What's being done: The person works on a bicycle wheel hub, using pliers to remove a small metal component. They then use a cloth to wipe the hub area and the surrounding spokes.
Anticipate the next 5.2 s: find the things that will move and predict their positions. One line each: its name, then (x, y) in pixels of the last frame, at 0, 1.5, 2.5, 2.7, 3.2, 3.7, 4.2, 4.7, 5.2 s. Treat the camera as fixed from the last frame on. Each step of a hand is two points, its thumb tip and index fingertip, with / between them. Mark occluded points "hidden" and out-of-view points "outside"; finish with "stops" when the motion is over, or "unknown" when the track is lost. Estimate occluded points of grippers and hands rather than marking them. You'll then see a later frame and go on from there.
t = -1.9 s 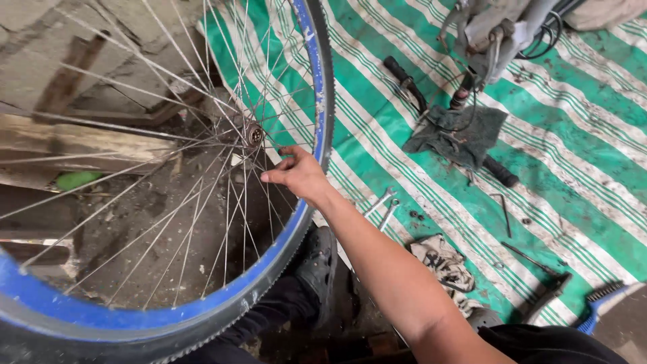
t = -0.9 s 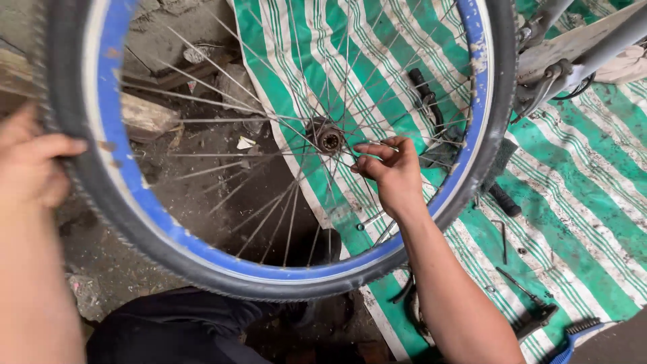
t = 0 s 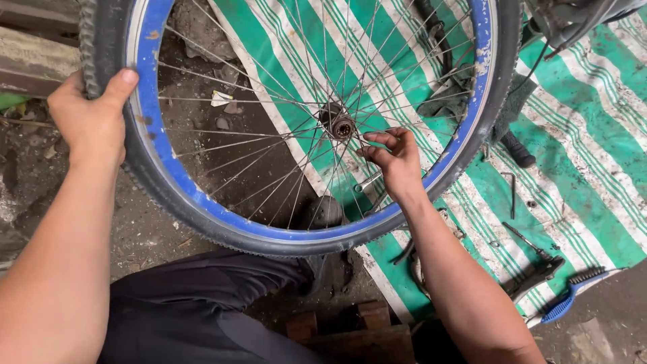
bicycle wheel with blue rim: (339, 123) (358, 121) stops
left hand: (131, 74)/(119, 69) (193, 59)/(177, 58) stops
right hand: (371, 149)/(388, 134) (358, 174)/(372, 140) (359, 168)/(368, 137) (360, 168)/(367, 137) (359, 168)/(367, 137) (355, 168)/(364, 133) (355, 167)/(367, 130) (356, 167)/(370, 129) (358, 169)/(372, 137)

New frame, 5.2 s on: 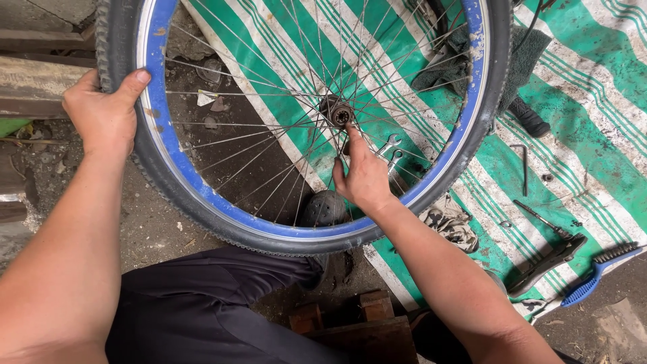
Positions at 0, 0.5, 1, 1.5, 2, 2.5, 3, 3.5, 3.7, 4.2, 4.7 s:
left hand: (148, 72)/(131, 70) (149, 71)/(135, 67) (153, 66)/(138, 69) (158, 63)/(142, 67) stops
right hand: (339, 161)/(351, 125) (352, 147)/(370, 110) (362, 141)/(370, 123) (360, 126)/(374, 124) (358, 125)/(374, 125) (357, 125)/(374, 125) (363, 120)/(373, 125) (357, 121)/(375, 126) stops

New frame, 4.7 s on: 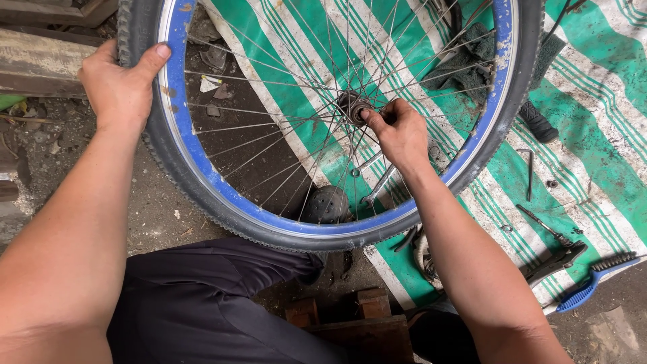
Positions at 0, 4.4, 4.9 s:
right hand: (365, 112)/(384, 120) (464, 171)/(473, 138) (485, 175)/(489, 136)

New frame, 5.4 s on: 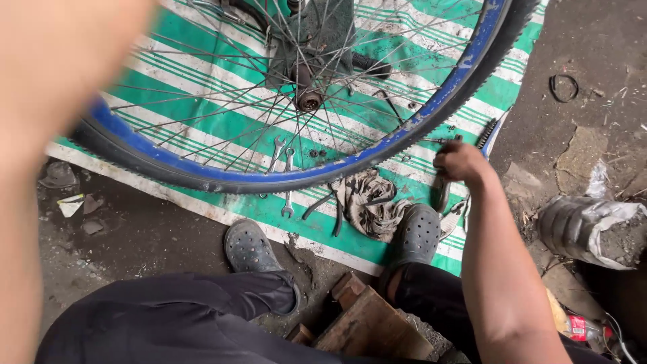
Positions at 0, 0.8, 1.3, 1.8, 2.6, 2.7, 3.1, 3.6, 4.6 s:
pliers with dark gray handles: (333, 198) (331, 199) (341, 226) (348, 298) (316, 151) (308, 148) (284, 135) (287, 131) (312, 150)
left hand: outside/(101, 67) (280, 224)/(277, 172) (265, 222)/(261, 177) (277, 169)/(281, 161) (304, 116)/(317, 122) (305, 117)/(318, 123) (315, 114)/(322, 119) (309, 114)/(324, 120) (320, 121)/(336, 120)
right hand: (432, 160)/(433, 156) (330, 223)/(344, 226) (351, 233)/(359, 239) (424, 227)/(407, 227) (382, 175)/(356, 155) (382, 174)/(355, 154) (386, 168)/(357, 151) (385, 164)/(357, 150) (392, 185)/(370, 167)

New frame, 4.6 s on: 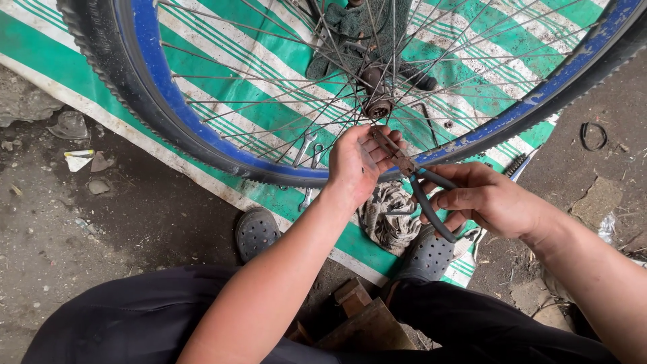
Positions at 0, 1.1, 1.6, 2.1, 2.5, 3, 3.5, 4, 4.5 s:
pliers with dark gray handles: (413, 174) (417, 157) (411, 155) (413, 158) (414, 171) (416, 159) (410, 155) (409, 156) (418, 160)
right hand: (435, 207)/(412, 184) (443, 188)/(418, 166) (443, 182)/(413, 164) (441, 187)/(415, 167) (444, 201)/(416, 179) (448, 190)/(417, 169) (449, 184)/(408, 164) (442, 187)/(405, 166) (447, 192)/(415, 169)

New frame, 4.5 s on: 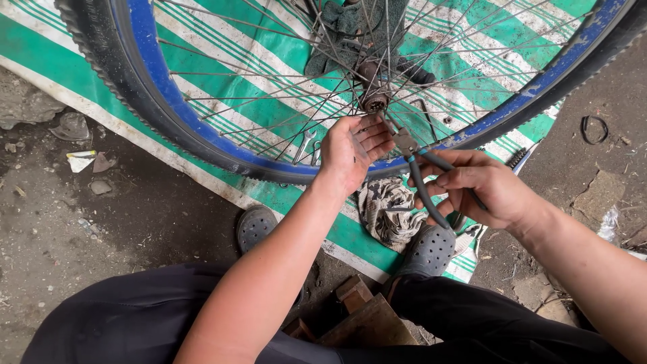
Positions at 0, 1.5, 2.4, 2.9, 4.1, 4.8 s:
pliers with dark gray handles: (413, 155) (419, 135) (422, 139) (422, 147) (418, 132) (417, 132)
left hand: (359, 117)/(380, 116) (361, 118)/(386, 118) (357, 116)/(381, 118) (357, 115)/(382, 116) (360, 119)/(380, 118) (362, 131)/(379, 120)
right hand: (444, 186)/(411, 164) (443, 183)/(431, 116) (444, 187)/(431, 125) (445, 195)/(430, 132) (443, 180)/(434, 125) (442, 180)/(430, 120)

